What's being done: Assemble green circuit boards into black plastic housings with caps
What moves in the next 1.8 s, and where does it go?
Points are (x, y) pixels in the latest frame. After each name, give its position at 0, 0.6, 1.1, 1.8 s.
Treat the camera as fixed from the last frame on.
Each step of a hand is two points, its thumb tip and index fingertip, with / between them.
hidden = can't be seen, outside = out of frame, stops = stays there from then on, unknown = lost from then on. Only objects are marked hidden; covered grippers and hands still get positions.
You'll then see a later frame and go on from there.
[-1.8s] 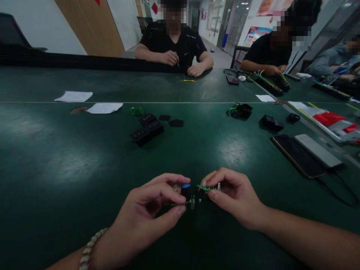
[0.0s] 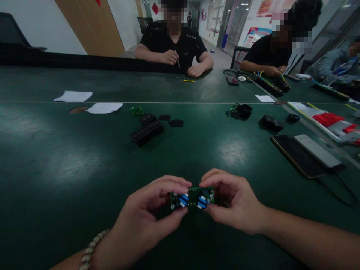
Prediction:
green circuit board with blue components: (181, 200) (177, 211) stops
green circuit board with blue components: (203, 198) (202, 205) (201, 207) (201, 208)
left hand: (182, 211)/(190, 196) (184, 218)/(190, 205) (185, 218)/(191, 198) (186, 220)/(192, 200)
right hand: (204, 215)/(200, 190) (202, 226)/(202, 199) (202, 227)/(203, 201) (202, 226)/(200, 202)

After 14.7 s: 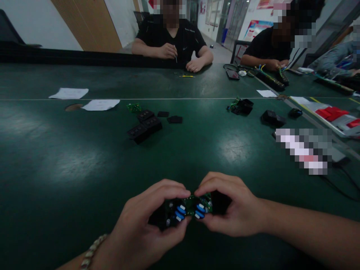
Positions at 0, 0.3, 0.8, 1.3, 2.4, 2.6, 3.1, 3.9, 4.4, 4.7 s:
green circuit board with blue components: (177, 211) (176, 210) (174, 207) (175, 206) (176, 206) (175, 207) (175, 207) (175, 205) (175, 200) (175, 199)
green circuit board with blue components: (201, 206) (199, 205) (198, 201) (199, 201) (198, 200) (198, 200) (198, 200) (197, 200) (198, 197) (199, 193)
left hand: (180, 215)/(191, 200) (181, 212)/(190, 198) (179, 210)/(188, 196) (180, 209)/(189, 195) (180, 208)/(189, 196) (180, 208)/(188, 196) (179, 209)/(189, 197) (180, 207)/(189, 195) (181, 208)/(187, 193) (181, 208)/(187, 192)
right hand: (201, 220)/(195, 199) (201, 219)/(196, 198) (203, 216)/(195, 196) (202, 217)/(197, 196) (203, 215)/(196, 196) (204, 213)/(195, 195) (205, 212)/(195, 197) (204, 212)/(196, 195) (204, 210)/(194, 190) (202, 211)/(196, 193)

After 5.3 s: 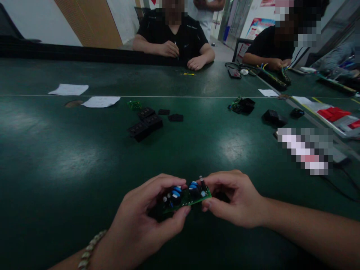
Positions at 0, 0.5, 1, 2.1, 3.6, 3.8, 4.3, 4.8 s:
green circuit board with blue components: (198, 192) (198, 192) (197, 192) (199, 195) (200, 197) stops
right hand: (202, 210)/(196, 195) (202, 212)/(196, 195) (204, 199)/(199, 204) (202, 217)/(201, 202) (202, 216)/(196, 194) (203, 215)/(196, 194) (204, 211)/(196, 195) (204, 211)/(196, 195)

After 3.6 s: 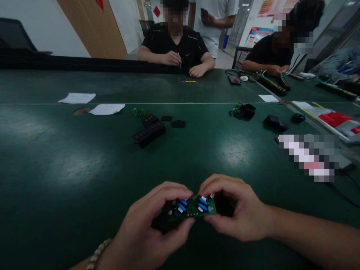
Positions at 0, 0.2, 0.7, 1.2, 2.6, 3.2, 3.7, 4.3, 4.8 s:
right hand: (207, 224)/(200, 202) (207, 223)/(200, 201) (208, 219)/(200, 202) (209, 219)/(201, 203) (208, 218)/(203, 197) (207, 218)/(202, 198) (207, 217)/(203, 198) (207, 221)/(203, 199) (210, 224)/(219, 198)

